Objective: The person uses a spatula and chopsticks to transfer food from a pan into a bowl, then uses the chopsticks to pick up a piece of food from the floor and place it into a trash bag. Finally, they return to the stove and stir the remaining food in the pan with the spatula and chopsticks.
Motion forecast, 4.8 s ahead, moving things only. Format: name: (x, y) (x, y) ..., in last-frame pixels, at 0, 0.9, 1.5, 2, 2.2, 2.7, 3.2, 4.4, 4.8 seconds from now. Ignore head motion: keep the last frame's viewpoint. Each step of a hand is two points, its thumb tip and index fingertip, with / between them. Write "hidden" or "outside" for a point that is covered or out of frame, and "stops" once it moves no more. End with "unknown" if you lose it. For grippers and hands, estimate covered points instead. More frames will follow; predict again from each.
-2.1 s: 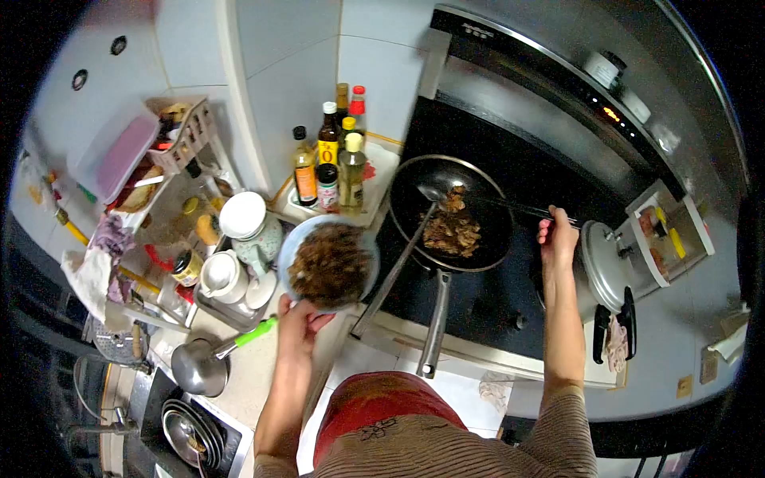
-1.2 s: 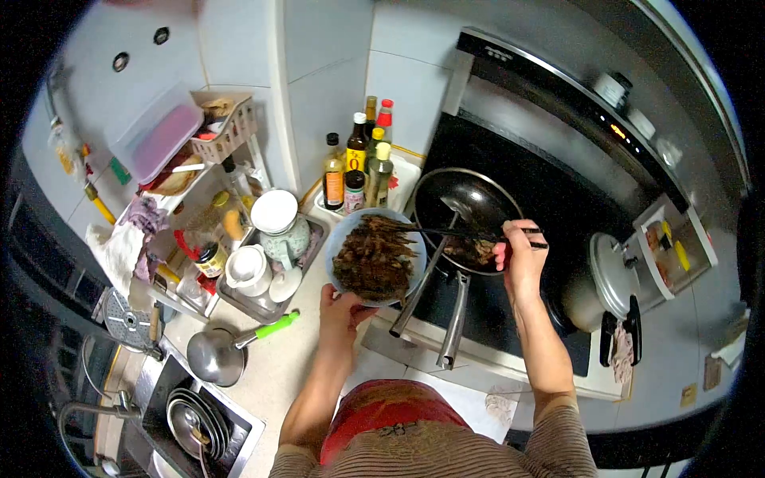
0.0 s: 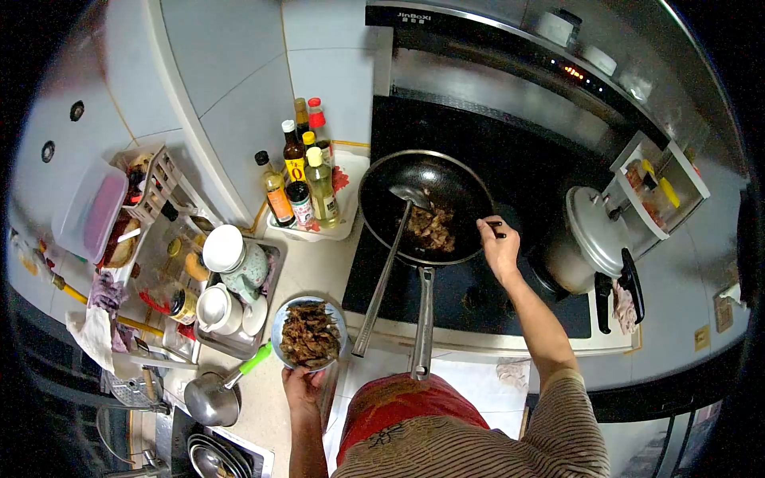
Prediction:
long metal spatula: (386, 271) (374, 259) (369, 267) (373, 275) (371, 274) (373, 271) (374, 271) stops
pair of black chopsticks: (470, 226) (473, 196) (465, 205) (436, 220) (438, 224) (471, 206) (469, 215) (473, 206) (470, 208)
small batch of fried food pieces: (432, 227) (428, 220) (428, 231) (420, 235) (421, 234) (434, 221) (433, 223) (438, 201) (438, 200)
left hand: (306, 369)/(296, 359) (368, 308)/(363, 291) (353, 318)/(354, 302) (357, 322)/(357, 306) (355, 322)/(357, 305) (357, 317)/(356, 301) (357, 316)/(357, 300) (364, 312)/(362, 296) (365, 312)/(364, 295)
right hand: (482, 220)/(483, 222) (490, 182)/(492, 189) (476, 196)/(479, 204) (443, 213)/(450, 223) (449, 217)/(456, 224) (494, 196)/(496, 207) (482, 200)/(487, 211) (488, 197)/(491, 206) (482, 200)/(489, 214)

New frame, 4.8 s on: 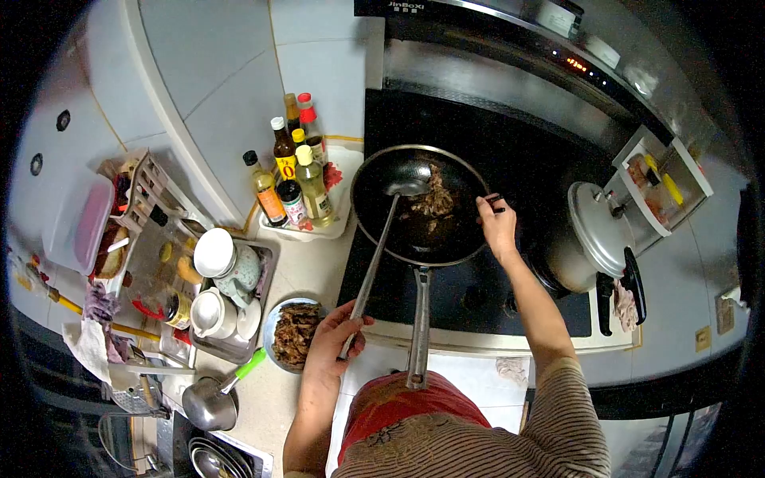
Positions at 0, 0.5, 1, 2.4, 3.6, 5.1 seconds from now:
pair of black chopsticks: (467, 207) (469, 207) (455, 198) (490, 202) (475, 220) (467, 216)
right hand: (480, 199)/(488, 213) (483, 198)/(485, 203) (481, 193)/(481, 198) (514, 190)/(511, 195) (490, 201)/(492, 212) (482, 204)/(484, 215)

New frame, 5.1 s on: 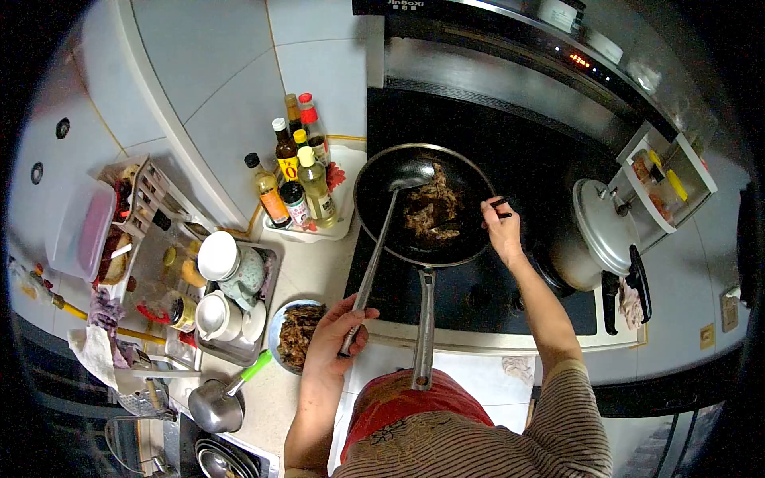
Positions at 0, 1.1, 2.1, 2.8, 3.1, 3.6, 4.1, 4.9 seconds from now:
light blue bowl of fried food: (300, 336) (300, 336) (300, 336) (300, 336) (300, 336) (300, 336) (305, 337) (306, 283)
long metal spatula: (373, 263) (376, 266) (383, 267) (389, 298) (380, 276) (378, 279) (377, 285) (377, 285)
pair of black chopsticks: (471, 215) (476, 213) (478, 207) (485, 206) (486, 194) (492, 193) (494, 188) (443, 195)
left hand: (357, 315)/(362, 299) (364, 316)/(363, 297) (375, 318)/(371, 298) (378, 362)/(371, 335) (364, 355)/(356, 325) (361, 339)/(356, 318) (320, 378)/(328, 373) (289, 324)/(278, 301)
right hand: (486, 203)/(488, 215) (490, 197)/(495, 208) (493, 193)/(496, 202) (499, 200)/(504, 200) (504, 179)/(504, 184) (520, 180)/(516, 188) (521, 176)/(517, 185) (491, 172)/(490, 175)

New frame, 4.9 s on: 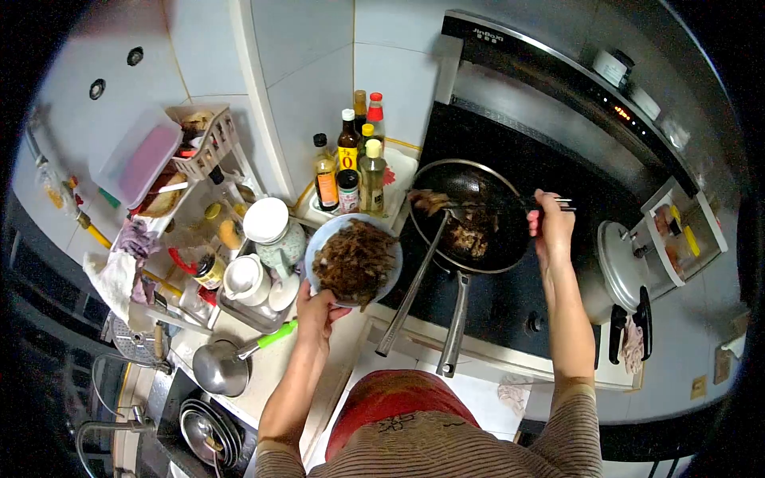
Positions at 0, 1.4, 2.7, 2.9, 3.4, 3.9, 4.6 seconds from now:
light blue bowl of fried food: (354, 261) (361, 267) (384, 243) (379, 246) (377, 250) (375, 247) (383, 248)
pair of black chopsticks: (497, 203) (540, 209) (499, 231) (470, 248) (521, 204) (496, 188) (518, 197)
left hand: (331, 294)/(324, 271) (336, 306)/(326, 277) (356, 273)/(337, 254) (351, 276)/(341, 257) (348, 281)/(342, 263) (347, 281)/(341, 260) (356, 279)/(346, 260)
right hand: (540, 191)/(538, 194) (554, 191)/(553, 195) (534, 222)/(531, 224) (489, 243)/(489, 245) (535, 194)/(536, 201) (503, 180)/(507, 182) (549, 187)/(547, 193)

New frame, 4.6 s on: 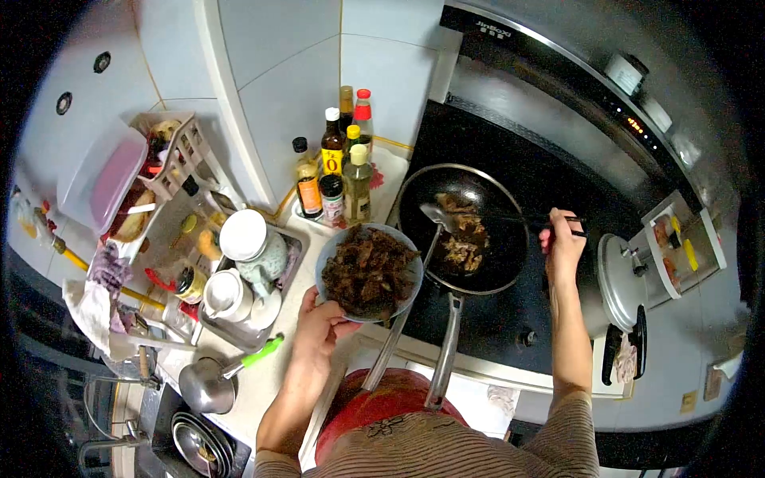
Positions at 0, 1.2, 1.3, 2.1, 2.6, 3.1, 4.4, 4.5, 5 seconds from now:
light blue bowl of fried food: (368, 272) (363, 282) (362, 281) (360, 282) (358, 283) (362, 284) (367, 288) stops
pair of black chopsticks: (520, 219) (514, 222) (514, 220) (514, 224) (512, 221) (503, 219) (519, 229) stops
left hand: (338, 309)/(328, 284) (333, 319)/(324, 296) (333, 318)/(325, 295) (330, 320)/(322, 295) (329, 321)/(320, 295) (333, 323)/(323, 297) (337, 327)/(328, 300) stops
right hand: (556, 209)/(552, 216) (536, 211)/(535, 223) (535, 210)/(533, 224) (539, 209)/(536, 224) (536, 207)/(533, 217) (517, 206)/(517, 218) (538, 219)/(539, 228) (539, 222)/(538, 232) (546, 220)/(546, 227)

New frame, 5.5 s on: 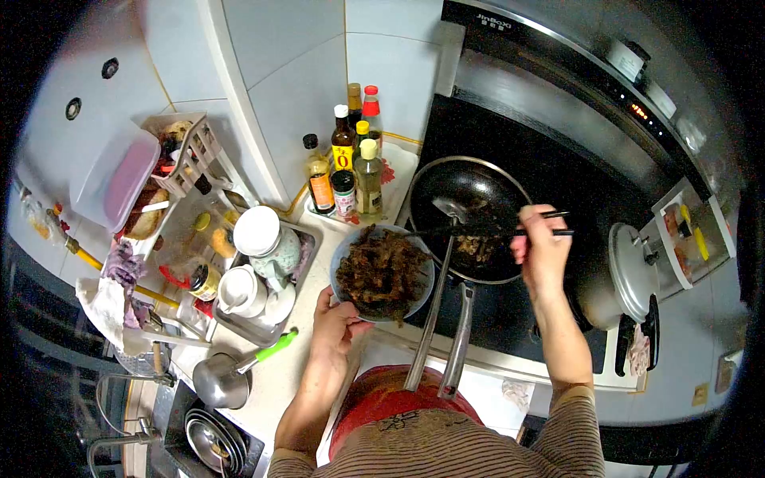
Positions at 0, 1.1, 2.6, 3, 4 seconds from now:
pair of black chopsticks: (488, 228) (521, 224) (514, 204) (538, 220) (532, 226)
right hand: (527, 210)/(522, 214) (540, 214)/(544, 223) (528, 187)/(530, 193) (559, 205)/(557, 218) (573, 219)/(568, 225)

